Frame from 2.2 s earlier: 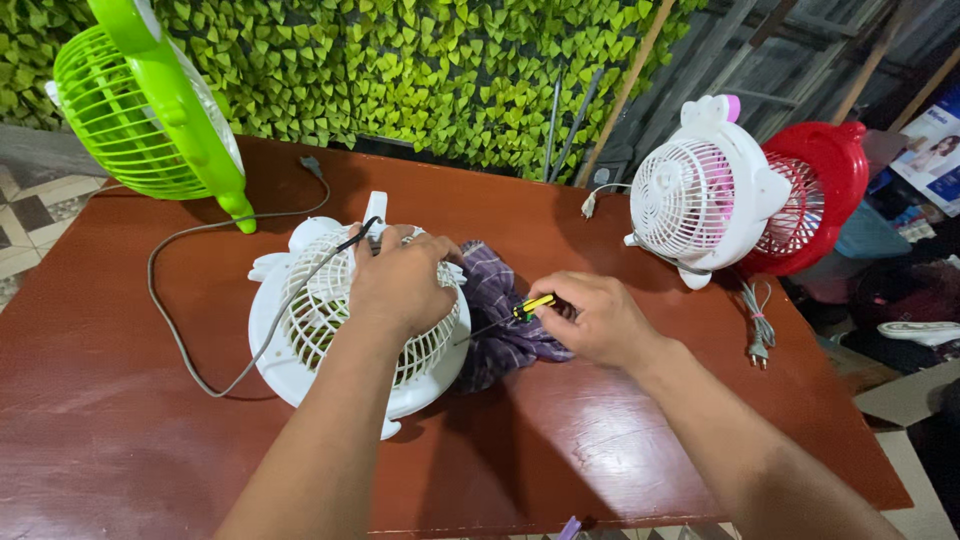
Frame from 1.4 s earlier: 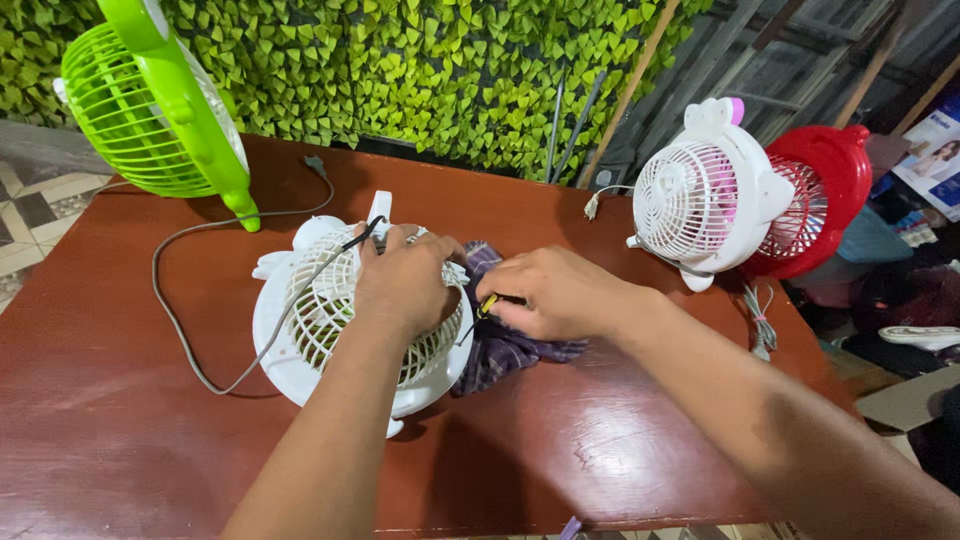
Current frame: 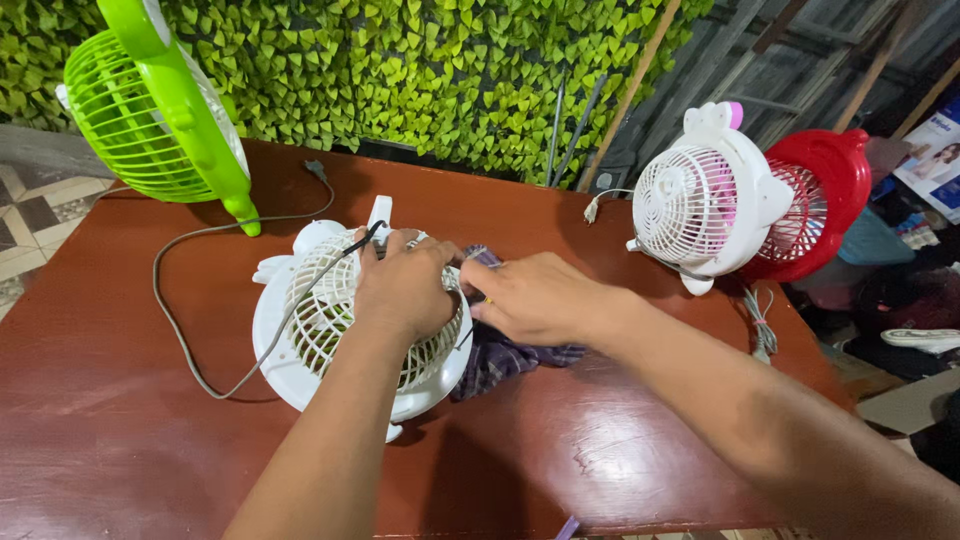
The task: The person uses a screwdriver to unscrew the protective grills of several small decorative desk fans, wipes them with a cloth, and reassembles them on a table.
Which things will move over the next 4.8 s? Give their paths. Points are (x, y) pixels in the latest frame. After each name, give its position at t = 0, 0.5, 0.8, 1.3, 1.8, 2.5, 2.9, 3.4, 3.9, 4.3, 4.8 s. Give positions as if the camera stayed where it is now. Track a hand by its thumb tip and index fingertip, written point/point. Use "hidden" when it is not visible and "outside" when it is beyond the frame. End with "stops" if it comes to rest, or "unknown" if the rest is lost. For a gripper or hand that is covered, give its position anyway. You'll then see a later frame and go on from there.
left hand: (453, 296)/(459, 267) (451, 301)/(459, 268) (447, 299)/(461, 266) (449, 301)/(458, 268) (444, 298)/(460, 264) (446, 298)/(463, 268) (448, 301)/(463, 266) (479, 335)/(461, 298) (489, 322)/(471, 314) (480, 311)/(462, 287) (487, 327)/(474, 313)
right hand: (480, 314)/(477, 289) (472, 316)/(487, 287) (478, 314)/(497, 289) (469, 312)/(487, 290) (480, 314)/(500, 292) (487, 309)/(497, 284) (477, 316)/(486, 297) (488, 304)/(503, 283) (492, 307)/(508, 292) (486, 297)/(505, 287) (485, 309)/(498, 290)

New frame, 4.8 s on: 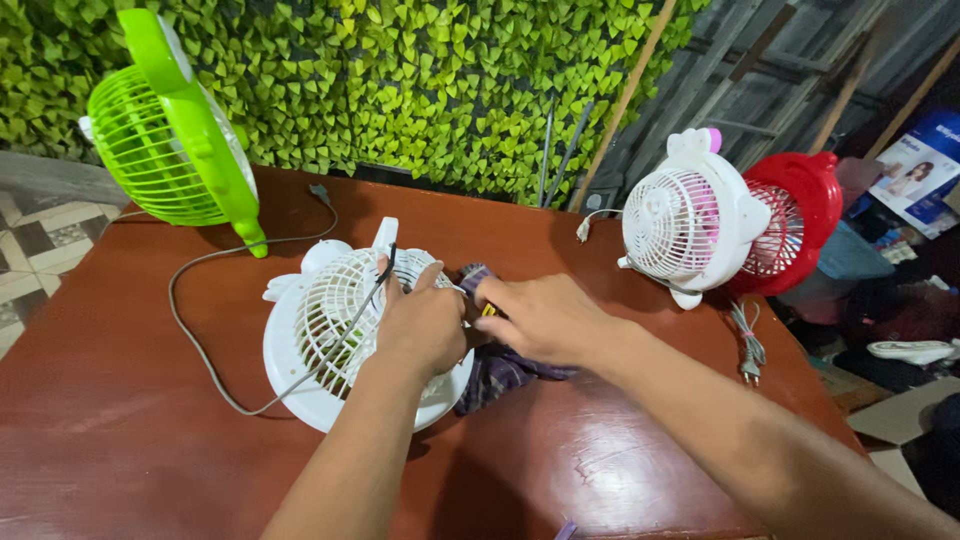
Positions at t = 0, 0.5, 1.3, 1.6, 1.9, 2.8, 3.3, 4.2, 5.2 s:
white desk fan with yellow knob and gray cord: (366, 339) (365, 340) (367, 338) (366, 335) (372, 335) (388, 329) (380, 333) (365, 342) (365, 338)
yellow and black screwdriver: (487, 310) (491, 315) (489, 321) (488, 323) (571, 310) (537, 374) stops
left hand: (483, 340)/(471, 327) (485, 347)/(476, 340) (489, 349)/(467, 338) (471, 362)/(472, 340) (449, 336)/(464, 270) (449, 352)/(463, 287) (454, 342)/(460, 282) (441, 279)/(439, 287) (421, 300)/(437, 261)
right hand: (481, 323)/(494, 305) (485, 329)/(496, 312) (473, 329)/(498, 317) (485, 310)/(512, 310) (587, 313)/(580, 309) (570, 302)/(571, 299) (549, 295)/(546, 281) (449, 279)/(446, 258) (470, 309)/(469, 303)

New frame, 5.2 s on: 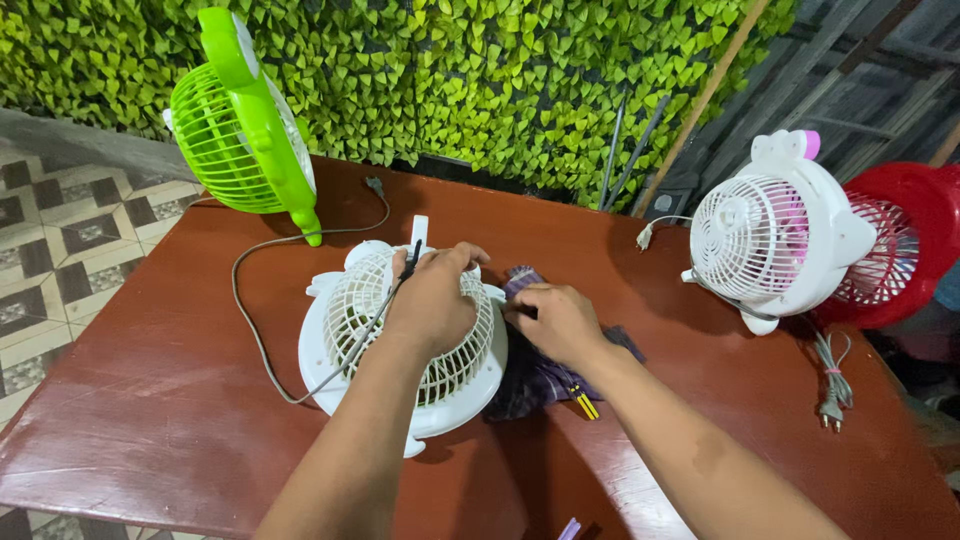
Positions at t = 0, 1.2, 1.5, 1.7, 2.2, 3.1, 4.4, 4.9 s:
yellow and black screwdriver: (581, 399) (581, 399) (581, 399) (589, 407) (611, 326) (521, 316) (522, 307) (533, 299)
left hand: (460, 305)/(480, 265) (459, 311)/(478, 267) (459, 310)/(473, 266) (460, 307)/(462, 267) (475, 322)/(473, 278) (475, 323)/(467, 283) (479, 331)/(476, 285) (481, 332)/(477, 287)
right hand: (512, 317)/(511, 310) (497, 308)/(487, 299) (520, 295)/(512, 287) (568, 390)/(581, 375) (611, 335)/(606, 320) (529, 321)/(523, 309) (523, 311)/(539, 289) (525, 312)/(544, 291)

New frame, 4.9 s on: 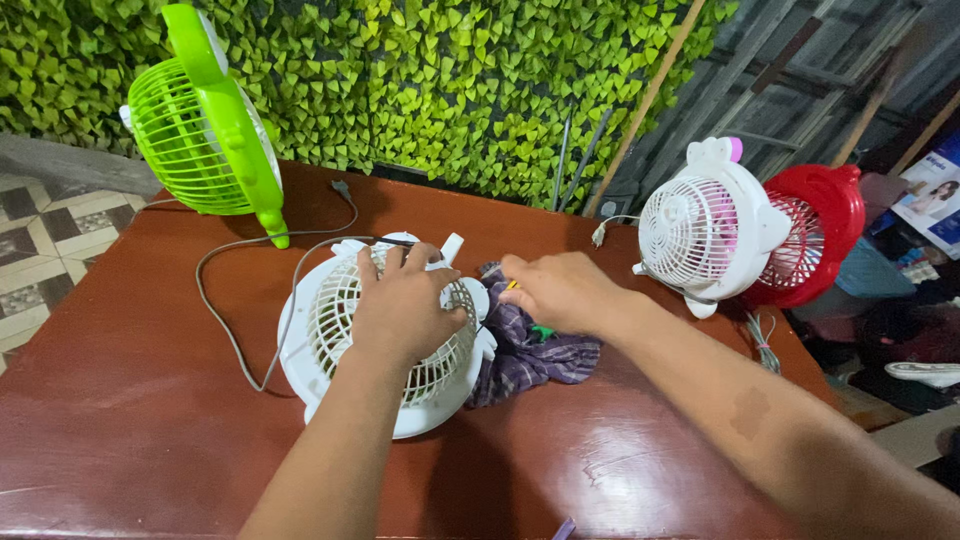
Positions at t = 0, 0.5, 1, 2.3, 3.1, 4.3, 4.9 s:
left hand: (461, 319)/(456, 277) (463, 320)/(454, 276) (476, 316)/(477, 299) (512, 310)/(493, 294) (506, 307)/(489, 299) (506, 311)/(481, 300) (494, 303)/(483, 298)

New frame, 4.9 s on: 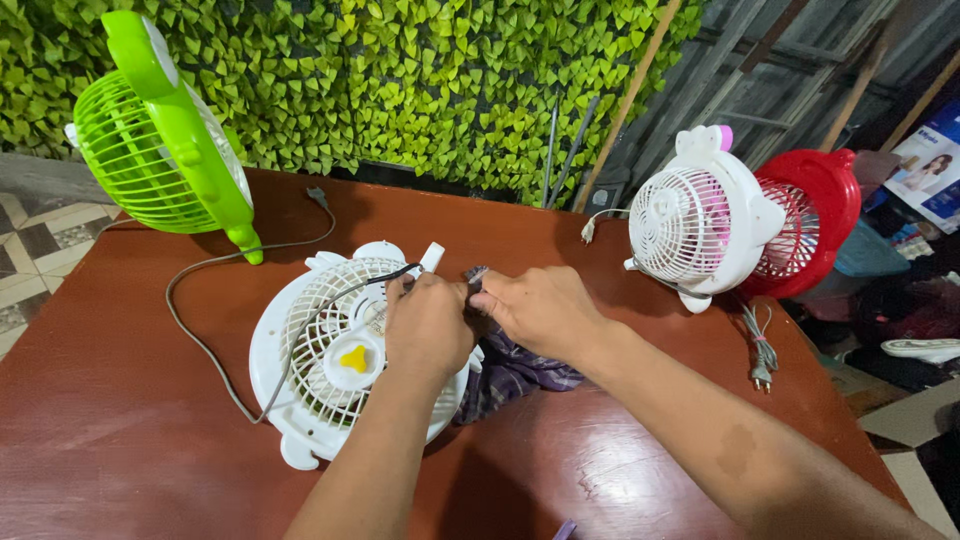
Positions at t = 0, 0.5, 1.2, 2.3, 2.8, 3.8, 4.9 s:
white desk fan with yellow knob and gray cord: (360, 353) (359, 350) (375, 350) (400, 355) (482, 346) (409, 354) (438, 301)
yellow and black screwdriver: hidden (520, 286) hidden hidden hidden (576, 344) (576, 344)
left hand: (475, 312)/(464, 306) (486, 325)/(484, 279) (288, 301)/(273, 278) (304, 386)/(293, 344) (350, 469)/(338, 462) (292, 350)/(312, 325) (401, 354)/(351, 344)
right hand: (476, 301)/(490, 293) (535, 273)/(543, 274) (542, 330)/(547, 309) (496, 310)/(496, 307) (600, 304)/(591, 270) (534, 392)/(536, 344) (477, 499)/(458, 471)

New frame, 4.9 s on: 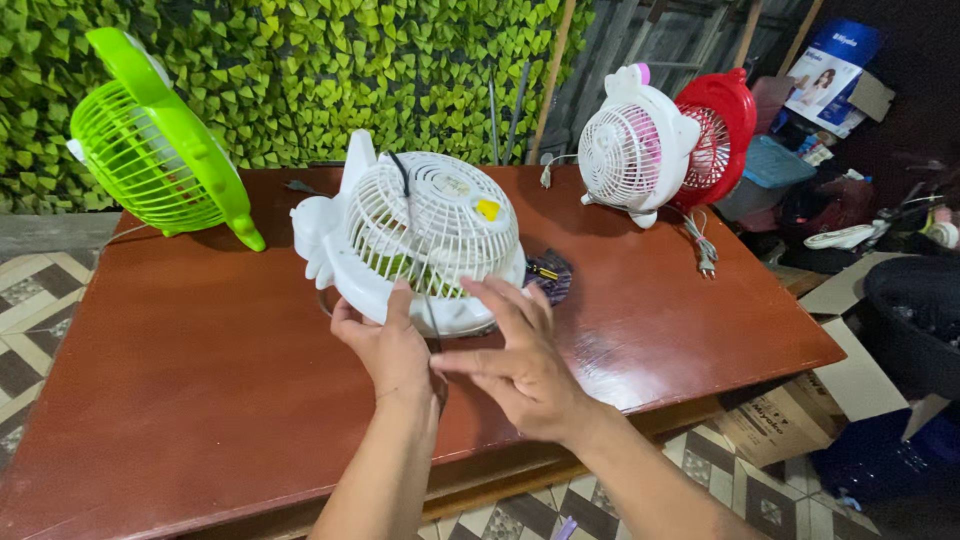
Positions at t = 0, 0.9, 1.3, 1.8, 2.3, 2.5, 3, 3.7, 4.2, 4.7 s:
white desk fan with yellow knob and gray cord: (420, 240) (522, 203) (509, 273) (498, 278) (494, 242) (495, 244) (509, 266) (495, 289) (499, 260) (511, 277)
left hand: (399, 286)/(354, 292) (367, 229)/(380, 284) (384, 172)/(384, 192) (368, 229)/(392, 232) (381, 328)/(383, 321) (384, 323)/(386, 316) (386, 348)/(388, 342) (370, 339)/(371, 331) (420, 387)/(418, 383) (425, 383)/(427, 377)
right hand: (480, 371)/(462, 351) (615, 201)/(604, 173) (614, 233)/(579, 225) (606, 247)/(564, 240) (592, 240)/(563, 221) (592, 247)/(567, 227) (609, 259)/(578, 245) (598, 250)/(565, 248) (590, 257)/(564, 242) (602, 262)/(575, 249)

